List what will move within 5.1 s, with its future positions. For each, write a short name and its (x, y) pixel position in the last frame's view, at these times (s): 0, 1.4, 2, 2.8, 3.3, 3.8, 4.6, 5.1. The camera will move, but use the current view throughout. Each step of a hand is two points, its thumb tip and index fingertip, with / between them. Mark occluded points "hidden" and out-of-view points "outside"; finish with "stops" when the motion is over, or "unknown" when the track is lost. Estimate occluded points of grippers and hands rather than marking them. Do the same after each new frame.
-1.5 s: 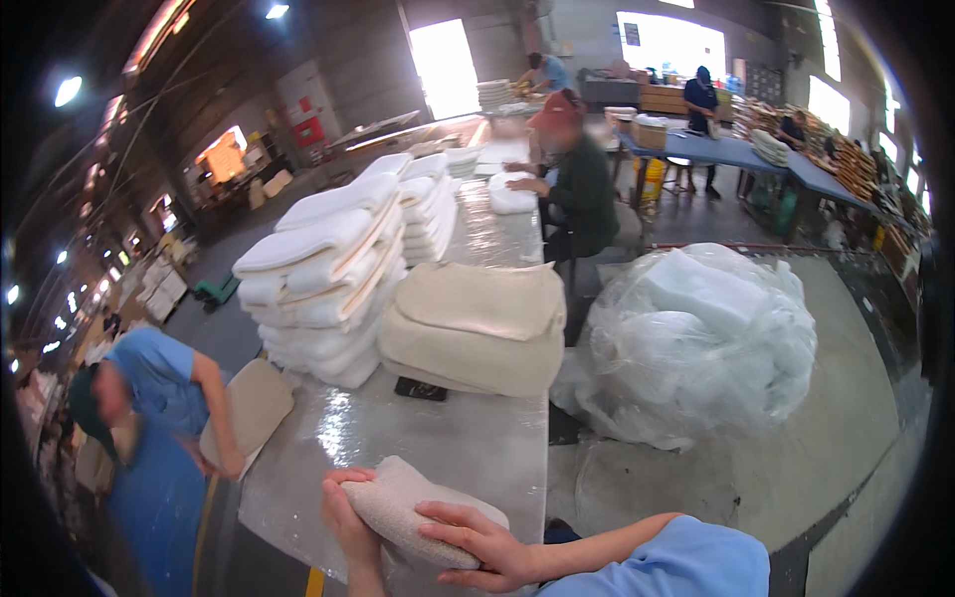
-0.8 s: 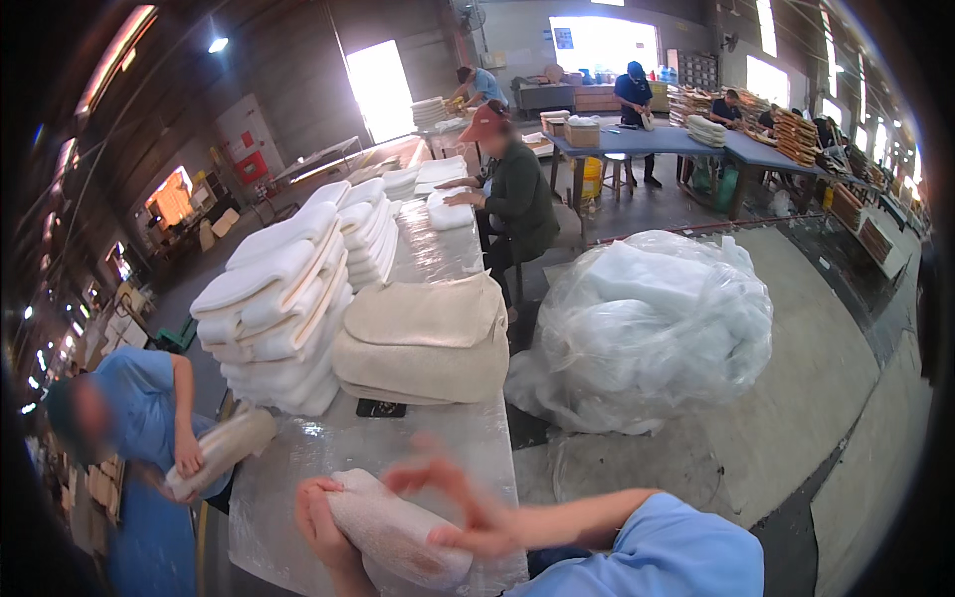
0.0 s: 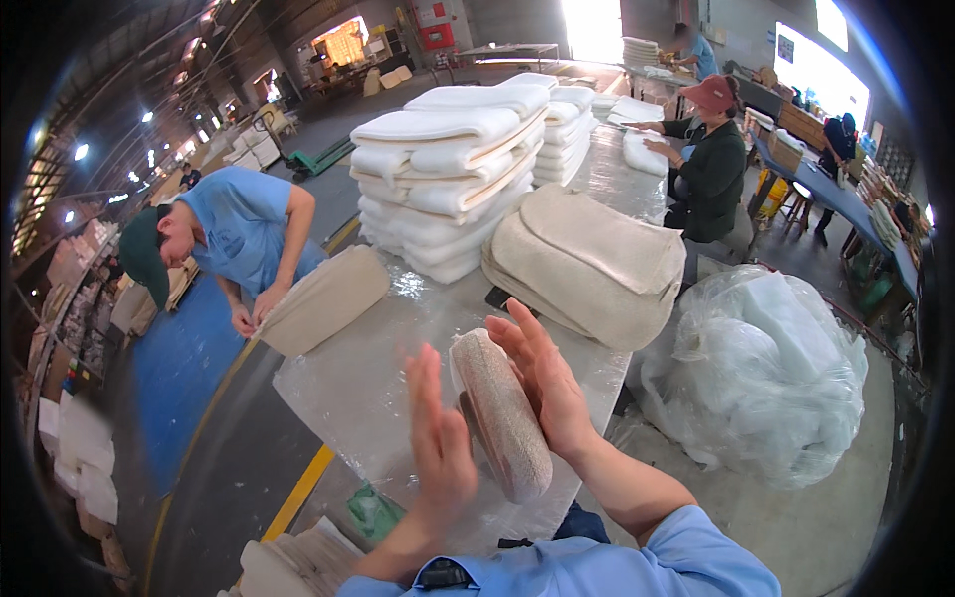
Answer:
foam-padded panel in beige fabric cover: (501, 415) (444, 416) (494, 433) (504, 432) (506, 423) (510, 386) (485, 426) (434, 439)
left hand: (458, 405)/(436, 350) (338, 359)/(360, 351) (464, 381)/(492, 379) (458, 366)/(473, 359) (458, 323)/(476, 318) (460, 295)/(458, 287) (461, 418)/(426, 351) (387, 436)/(363, 394)
right hand: (549, 345)/(511, 304) (501, 472)/(518, 441) (535, 374)/(537, 368) (535, 346)/(519, 339) (489, 315)/(472, 323) (503, 279)/(474, 280) (473, 350)/(462, 340) (445, 416)/(458, 384)

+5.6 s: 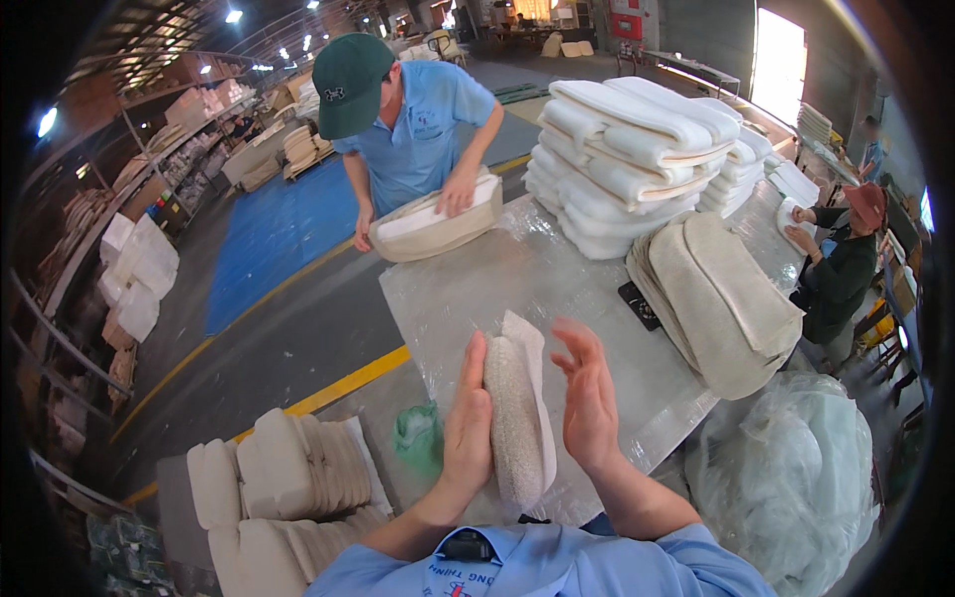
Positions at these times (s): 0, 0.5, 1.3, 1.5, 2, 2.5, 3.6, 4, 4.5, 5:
foam-padded panel in beige fabric cover: (518, 415) (483, 429) (495, 426) (498, 418) (500, 415) (528, 421) (548, 411) (554, 430) (547, 374) (534, 384)
left hand: (479, 386)/(482, 338) (455, 403)/(451, 351) (454, 362)/(464, 326) (441, 351)/(455, 319) (453, 389)/(449, 341) (446, 404)/(459, 352) (476, 369)/(498, 321) (514, 366)/(503, 318) (516, 345)/(520, 298) (517, 378)/(502, 326)
right hand: (578, 376)/(554, 342) (509, 413)/(478, 344) (499, 350)/(472, 299) (503, 331)/(481, 288) (522, 404)/(506, 339) (481, 434)/(481, 357) (533, 375)/(514, 311) (547, 365)/(531, 303) (594, 316)/(572, 280) (574, 378)/(548, 318)

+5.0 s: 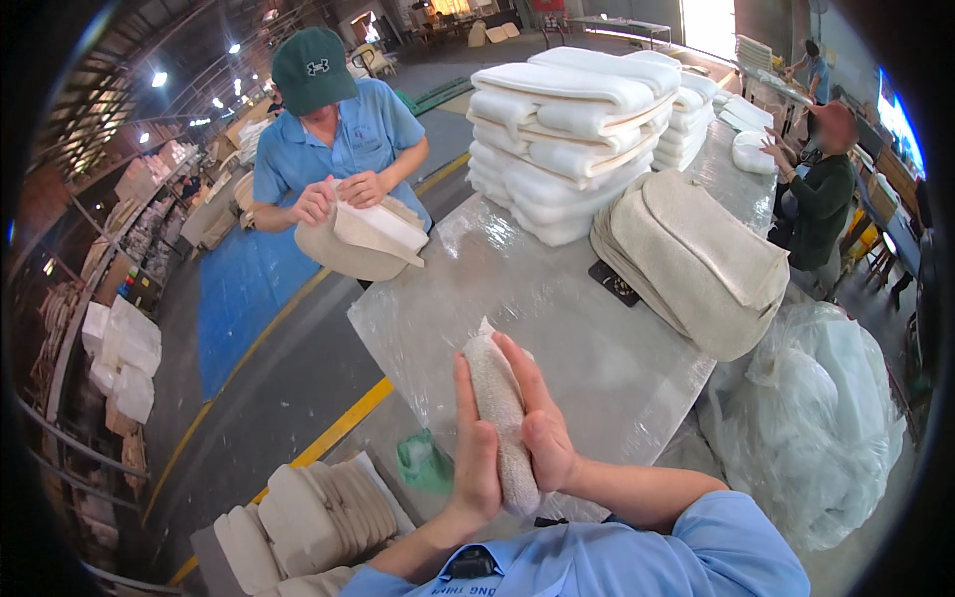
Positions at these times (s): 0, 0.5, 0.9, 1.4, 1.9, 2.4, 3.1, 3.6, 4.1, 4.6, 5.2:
foam-padded panel in beige fabric cover: (503, 418) (472, 452) (444, 472) (490, 448) (541, 419) (544, 405) (546, 430) (537, 430) (578, 413) (600, 423) (623, 435)
left hand: (480, 422)/(460, 359) (423, 413)/(412, 356) (336, 439)/(351, 426) (374, 489)/(392, 475) (436, 487)/(438, 462) (436, 472)/(451, 435) (433, 462)/(442, 443) (506, 409)/(482, 401) (585, 374)/(551, 341) (607, 367)/(588, 345) (612, 329)/(604, 324)
right hand: (541, 408)/(507, 340) (515, 406)/(522, 369) (545, 423)/(549, 431) (582, 370)/(575, 381) (636, 341)/(628, 346) (648, 316)/(645, 320) (662, 371)/(653, 369) (613, 472)/(610, 463) (611, 361)/(618, 336) (598, 315)/(596, 303) (616, 313)/(615, 302)

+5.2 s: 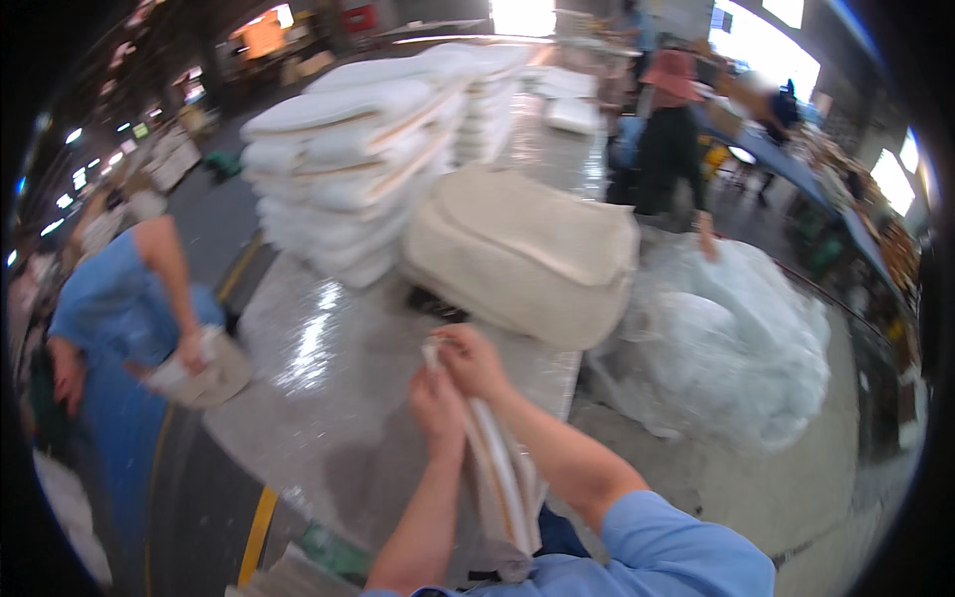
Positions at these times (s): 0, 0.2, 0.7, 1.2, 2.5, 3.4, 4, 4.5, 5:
foam-padded panel in beige fabric cover: (497, 470) (477, 455) (481, 452) (467, 464) (453, 479) (450, 476) (446, 478) (451, 478) (442, 472)
left hand: (435, 369)/(428, 364) (421, 352)/(419, 372) (432, 348)/(433, 356) (444, 346)/(440, 346) (428, 440)/(390, 410) (396, 400)/(364, 374) (400, 390)/(360, 356) (404, 403)/(369, 371) (380, 395)/(364, 379)
right hand: (438, 347)/(433, 335) (434, 343)/(436, 341) (447, 350)/(445, 349) (411, 373)/(401, 366) (430, 407)/(426, 397) (383, 364)/(381, 359) (384, 363)/(378, 362) (381, 372)/(378, 362) (388, 366)/(383, 359)

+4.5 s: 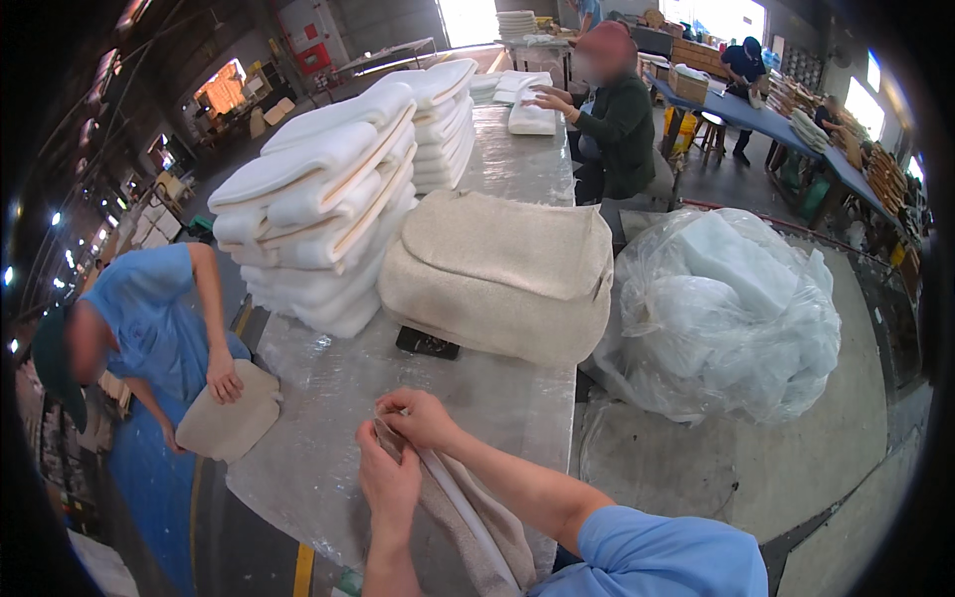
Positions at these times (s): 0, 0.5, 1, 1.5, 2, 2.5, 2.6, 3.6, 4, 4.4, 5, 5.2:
foam-padded panel in beige fabric cover: (466, 510) (456, 506) (452, 507) (452, 506) (438, 501) (438, 484) (435, 480) (432, 476) (436, 473) (432, 470) stops
left hand: (407, 446)/(369, 421) (384, 441)/(367, 427) (373, 421)/(372, 425) (381, 427)/(376, 429) (395, 398)/(407, 401) (372, 405)/(410, 398) (370, 406)/(408, 399) (349, 394)/(365, 375) (363, 383)/(370, 373) (366, 383)/(374, 372) (366, 403)/(391, 395) (365, 404)/(393, 396)
right hand: (382, 418)/(379, 408) (388, 412)/(383, 405) (391, 417)/(386, 409) (387, 429)/(374, 413) (395, 436)/(382, 428) (412, 436)/(400, 432) (414, 433)/(401, 431) (367, 378)/(352, 371) (376, 385)/(363, 360) (357, 358)/(348, 356) (373, 409)/(354, 387) (406, 429)/(376, 397)

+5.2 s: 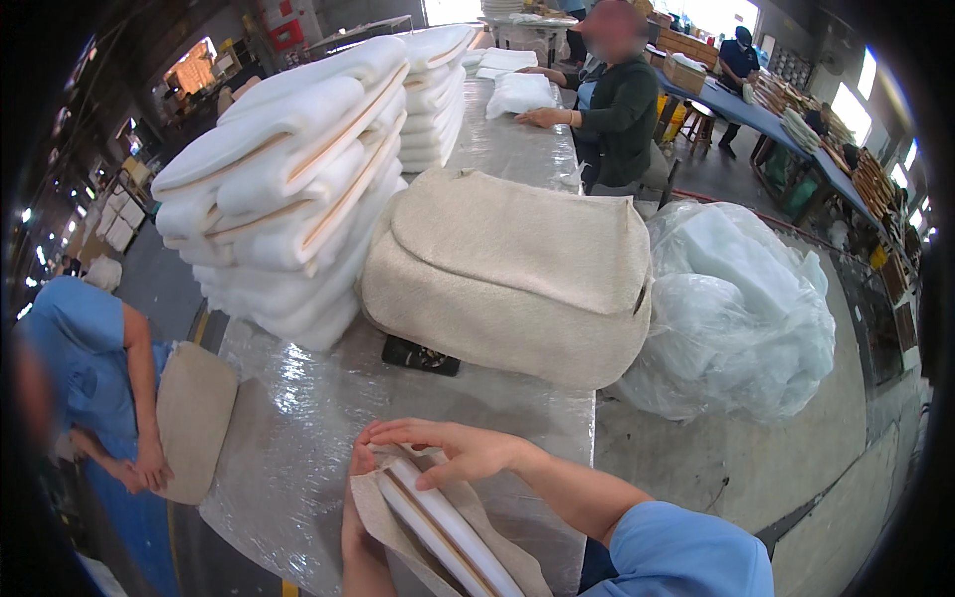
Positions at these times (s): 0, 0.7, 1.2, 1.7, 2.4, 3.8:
left hand: (355, 448)/(385, 429) (403, 470)/(395, 419) (379, 437)/(397, 405) (390, 440)/(408, 420) (360, 386)/(366, 372) (376, 476)/(375, 474)
right hand: (415, 485)/(371, 444) (419, 476)/(380, 434) (421, 479)/(410, 473) (423, 486)/(412, 481) (388, 389)/(363, 362) (389, 469)/(380, 464)

